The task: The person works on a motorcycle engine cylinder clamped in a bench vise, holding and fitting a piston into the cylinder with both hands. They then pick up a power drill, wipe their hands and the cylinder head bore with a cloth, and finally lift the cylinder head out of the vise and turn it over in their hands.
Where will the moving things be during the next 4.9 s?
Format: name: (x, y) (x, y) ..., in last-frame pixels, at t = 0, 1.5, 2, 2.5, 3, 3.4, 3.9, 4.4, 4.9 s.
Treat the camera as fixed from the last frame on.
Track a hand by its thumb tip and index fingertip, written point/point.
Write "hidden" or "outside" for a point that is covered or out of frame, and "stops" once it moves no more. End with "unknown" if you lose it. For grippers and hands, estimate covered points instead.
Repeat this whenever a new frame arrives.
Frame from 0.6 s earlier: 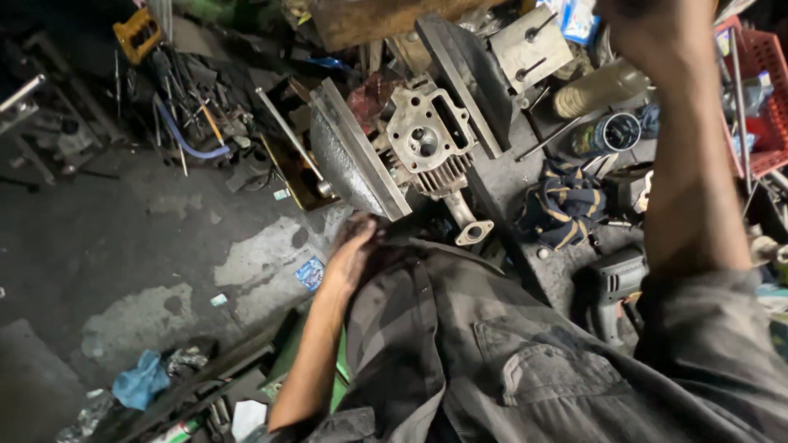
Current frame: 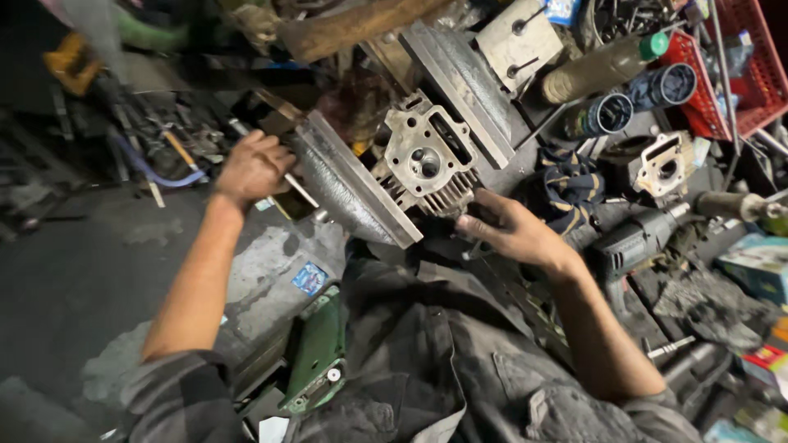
metal cylinder head with intake pipe: (427, 158) (406, 100) (402, 98) (464, 200) (467, 353) (469, 393) (489, 440) outside outside
steel bench vise handle: (286, 176) (340, 212) (246, 129) (348, 223) (344, 228) stops
left hand: (289, 179)/(287, 163) (375, 224)/(361, 207) (286, 157)/(201, 104) (364, 252)/(359, 235) outside/(522, 348) outside/(563, 392) outside outside outside
right hand: (463, 227)/(463, 206) (450, 210)/(444, 178) (442, 210)/(439, 174) (505, 288)/(493, 265) (511, 395)/(507, 360) (515, 418)/(495, 394) (520, 432)/(488, 399) (527, 427)/(507, 395) outside/(558, 429)

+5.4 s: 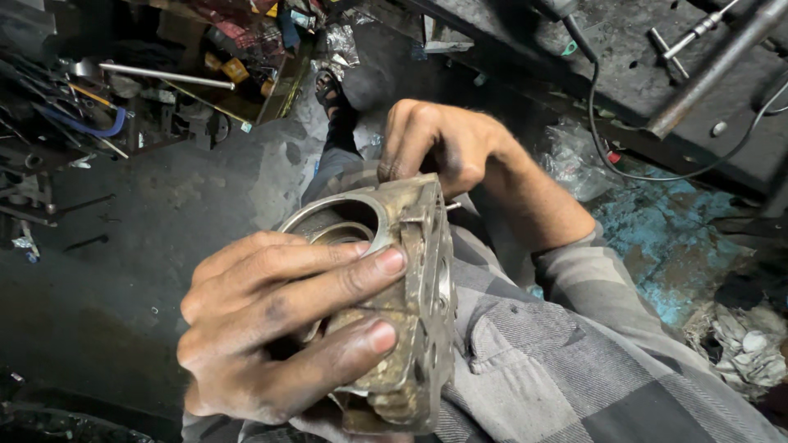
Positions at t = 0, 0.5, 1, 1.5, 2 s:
metal cylinder head with intake pipe: (382, 295) (316, 285) (258, 197) (259, 118) (228, 5)
left hand: (402, 397)/(389, 326) (269, 365)/(247, 291) (197, 281)/(159, 162) (243, 115)/(271, 105) (273, 82)/(241, 44)
right hand: (429, 201)/(414, 189) (416, 190)/(385, 178) (388, 139)/(355, 122) outside (220, 35)/outside

